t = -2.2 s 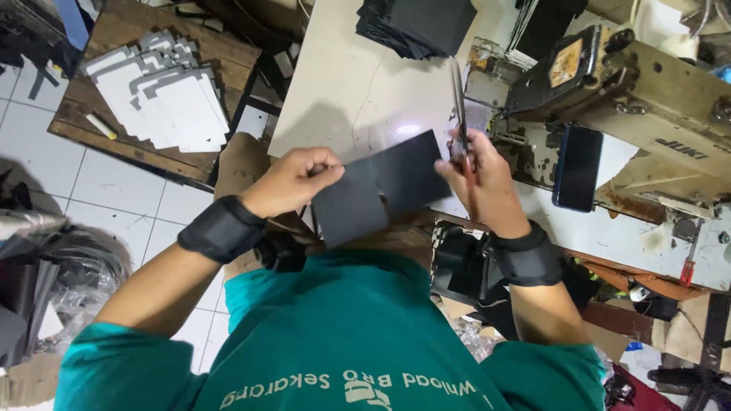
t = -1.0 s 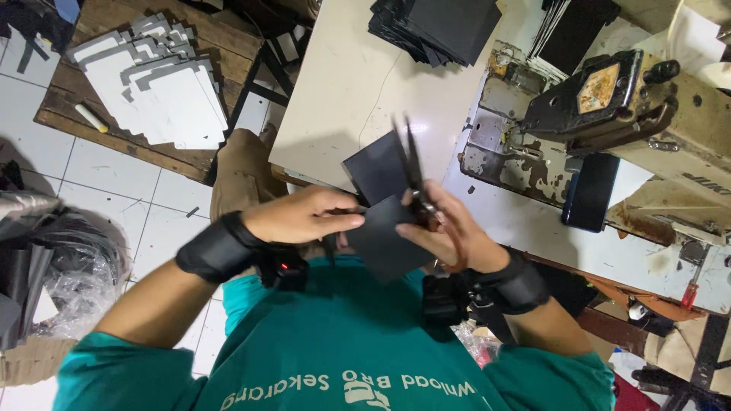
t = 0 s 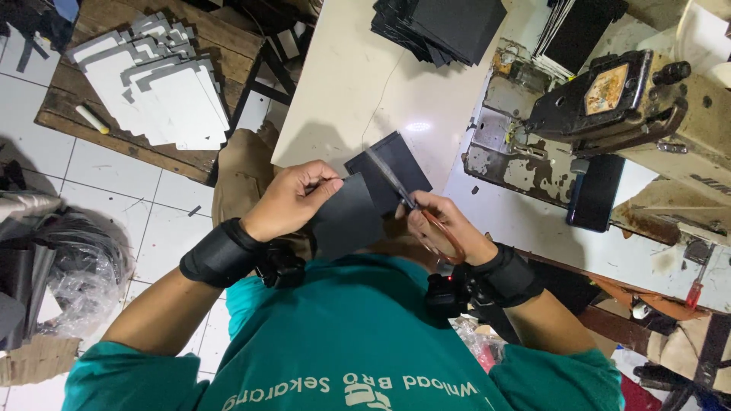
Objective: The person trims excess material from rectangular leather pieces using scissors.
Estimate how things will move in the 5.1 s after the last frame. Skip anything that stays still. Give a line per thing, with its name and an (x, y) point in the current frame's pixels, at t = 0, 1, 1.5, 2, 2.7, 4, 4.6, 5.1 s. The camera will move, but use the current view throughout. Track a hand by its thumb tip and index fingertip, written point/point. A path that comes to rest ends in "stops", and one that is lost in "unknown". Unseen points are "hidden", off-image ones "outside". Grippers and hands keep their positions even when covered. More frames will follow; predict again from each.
large scissors with reddish handles: (411, 205) (432, 198) (472, 168) (407, 224) (405, 223) (409, 212) (476, 174) (414, 222)
black leather rectangle: (346, 217) (385, 230) (406, 189) (394, 170) (394, 170) hidden hidden hidden
black leather rectangle: hidden (303, 268) (329, 230) (342, 218) (384, 258) (386, 165) (386, 165) hidden
black leather rectangle: hidden hidden hidden hidden hidden (370, 242) (424, 201) (401, 172)
black leather rectangle: hidden hidden hidden hidden hidden hidden (343, 233) (350, 216)
left hand: (339, 186)/(337, 189) (318, 240)/(316, 236) (338, 193)/(335, 196) (342, 186)/(344, 189) (364, 244)/(351, 243) (370, 212)/(364, 215) (351, 201)/(351, 204) (350, 185)/(347, 192)
right hand: (407, 216)/(401, 221) (411, 225)/(415, 205) (442, 187)/(456, 173) (412, 231)/(401, 240) (390, 258)/(394, 235) (384, 246)/(394, 217) (443, 195)/(460, 177) (421, 232)/(406, 240)

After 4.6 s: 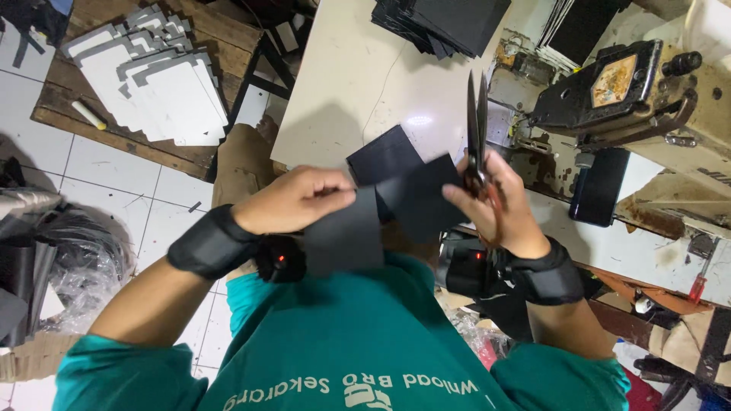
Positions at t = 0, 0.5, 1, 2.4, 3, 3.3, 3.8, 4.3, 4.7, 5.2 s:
large scissors with reddish handles: (479, 171) (415, 219) (420, 209) (410, 218) (417, 220) (417, 210) (466, 178) (413, 213) (420, 208) (476, 180)
black leather rectangle: (425, 199) (402, 169) (402, 169) hidden hidden hidden hidden hidden hidden hidden
black leather rectangle: (344, 232) (350, 214) (366, 223) (400, 167) hidden hidden hidden hidden hidden hidden
black leather rectangle: hidden hidden hidden (351, 214) (346, 217) (374, 237) (403, 167) (403, 167) (403, 167) hidden
black leather rectangle: hidden hidden hidden hidden hidden hidden (352, 207) (350, 208) (374, 235) (405, 168)
left hand: (351, 199)/(351, 202) (350, 182)/(347, 190) (364, 195)/(354, 196) (335, 185)/(337, 190) (329, 189)/(330, 194) (364, 207)/(366, 210) (345, 178)/(345, 181) (337, 185)/(340, 184) (368, 215)/(371, 216) (342, 180)/(341, 182)
right hand: (445, 193)/(462, 174) (422, 229)/(408, 238) (400, 236)/(406, 214) (406, 229)/(405, 234) (410, 246)/(414, 239) (395, 239)/(406, 218) (445, 190)/(463, 171) (412, 221)/(408, 232) (394, 241)/(405, 212) (452, 191)/(465, 182)

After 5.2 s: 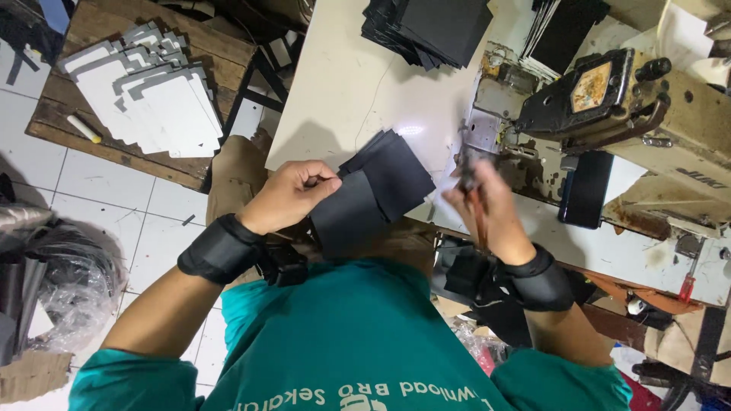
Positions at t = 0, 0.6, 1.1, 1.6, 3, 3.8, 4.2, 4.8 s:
large scissors with reddish handles: (469, 183) (404, 219) (417, 205) (481, 174) (483, 184) (411, 220) (417, 220) (416, 227)
black leather rectangle: (347, 213) (343, 217) (349, 222) (413, 201) (386, 166) hidden hidden hidden
black leather rectangle: hidden hidden hidden (340, 233) (433, 212) (395, 173) (395, 173) hidden
black leather rectangle: hidden hidden hidden hidden (351, 238) (345, 221) (383, 248) (399, 176)
left hand: (337, 185)/(337, 187) (334, 192)/(336, 194) (341, 198)/(343, 200) (338, 205)/(333, 210) (342, 215)/(335, 222) (331, 200)/(333, 206) (361, 232)/(358, 238) (333, 190)/(335, 193)
right hand: (446, 194)/(458, 185) (404, 229)/(398, 236) (407, 229)/(405, 214) (445, 193)/(460, 178) (450, 206)/(465, 186) (410, 230)/(404, 237) (397, 250)/(405, 225) (426, 231)/(413, 247)

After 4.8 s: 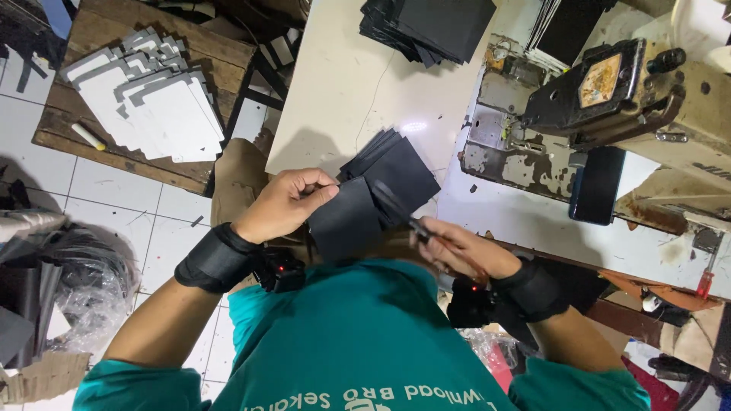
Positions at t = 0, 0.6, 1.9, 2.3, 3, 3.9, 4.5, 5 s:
large scissors with reddish handles: (418, 228) (419, 214) (415, 209) (462, 192) (405, 217) (459, 190) (408, 216) (447, 198)
black leather rectangle: (344, 219) (352, 232) (392, 173) (392, 173) hidden hidden hidden hidden
black leather rectangle: hidden hidden (344, 225) (410, 218) (400, 174) hidden hidden hidden
black leather rectangle: hidden hidden hidden (331, 256) (342, 221) (394, 175) stops
black leather rectangle: hidden hidden hidden hidden hidden (345, 219) (343, 222) (404, 228)
left hand: (334, 193)/(336, 196) (343, 209)/(343, 215) (336, 200)/(334, 206) (341, 222)/(337, 227) (332, 191)/(332, 194) (335, 188)/(335, 192) (334, 193)/(335, 197) (350, 230)/(346, 234)
right hand: (428, 233)/(416, 249) (402, 238)/(406, 219) (407, 229)/(406, 221) (432, 215)/(443, 195) (408, 229)/(400, 237) (440, 204)/(447, 189) (407, 227)/(403, 235) (423, 227)/(430, 202)

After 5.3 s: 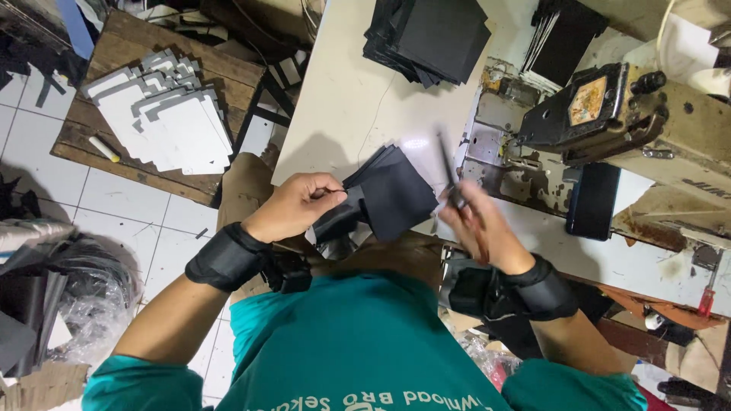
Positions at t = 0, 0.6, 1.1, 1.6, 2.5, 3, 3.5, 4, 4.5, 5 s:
large scissors with reddish handles: (456, 198) (406, 228) (439, 226) (449, 226) (457, 205) (456, 206) (439, 223) (471, 231) (457, 205) (410, 230)
small stack of black leather pieces: (392, 188) (392, 188) (392, 188) (395, 185) outside (437, 2) (430, 42) stops
notched black leather piece: (338, 219) (337, 222) (407, 239) (437, 267) (448, 240) (448, 238) (439, 266) (434, 289) (387, 194) (387, 194)
notched black leather piece: hidden hidden hidden hidden hidden hidden hidden (316, 347) (340, 225) (343, 224)
left hand: (343, 198)/(341, 203) (342, 204)/(339, 211) (384, 197)/(380, 193) (375, 184)/(351, 146) outside outside (387, 197)/(384, 199) (340, 270)/(335, 272) (346, 191)/(348, 193) (342, 202)/(344, 206)
right hand: (442, 214)/(444, 204) (404, 240)/(399, 247) (414, 251)/(419, 230) (428, 248)/(433, 232) (438, 232)/(442, 213) (438, 229)/(441, 211) (422, 258)/(420, 234) (439, 258)/(447, 237) (442, 213)/(446, 205) (415, 237)/(401, 248)

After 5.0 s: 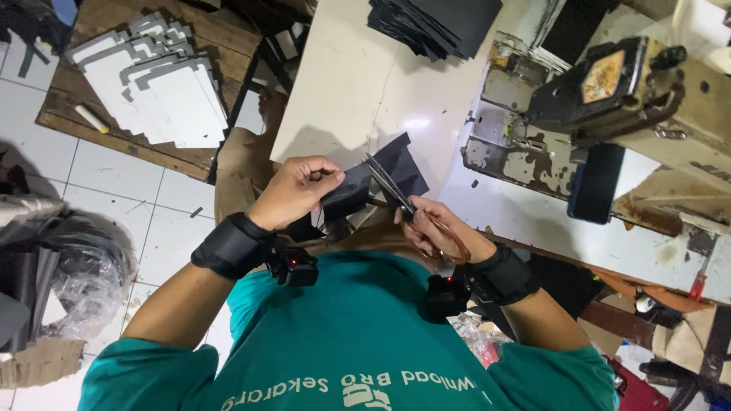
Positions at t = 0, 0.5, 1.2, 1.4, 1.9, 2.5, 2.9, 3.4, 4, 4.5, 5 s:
large scissors with reddish handles: (408, 207) (418, 194) (452, 142) (442, 174) (402, 208) (411, 204) (449, 187) (459, 153) (404, 206) (417, 200) (414, 194)
notched black leather piece: (345, 194) (373, 216) (406, 174) (375, 161) (375, 161) (375, 161) (375, 161) (375, 161) hidden hidden hidden
notched black leather piece: hidden hidden (343, 200) (338, 205) (342, 201) (382, 240) (411, 228) (412, 181) (391, 175) stops
notched black leather piece: hidden hidden hidden hidden hidden hidden (330, 240) (346, 200) (341, 201) (364, 228) (373, 224)
left hand: (340, 177)/(342, 181) (369, 208)/(373, 212) (347, 186)/(345, 192) (339, 179)/(339, 187) (339, 181)/(338, 187) (367, 219)/(368, 223) (351, 207)/(358, 211) (352, 183)/(350, 188) (345, 178)/(344, 180) (357, 196)/(355, 193) (354, 215)/(353, 209)
right hand: (413, 213)/(398, 224) (392, 219)/(401, 198) (426, 160)/(440, 142) (428, 186)/(431, 174) (407, 216)/(397, 228) (393, 233)/(395, 212) (425, 215)/(433, 192) (432, 163)/(450, 138) (413, 213)/(400, 226) (397, 220)/(401, 199) (393, 217)/(401, 200)

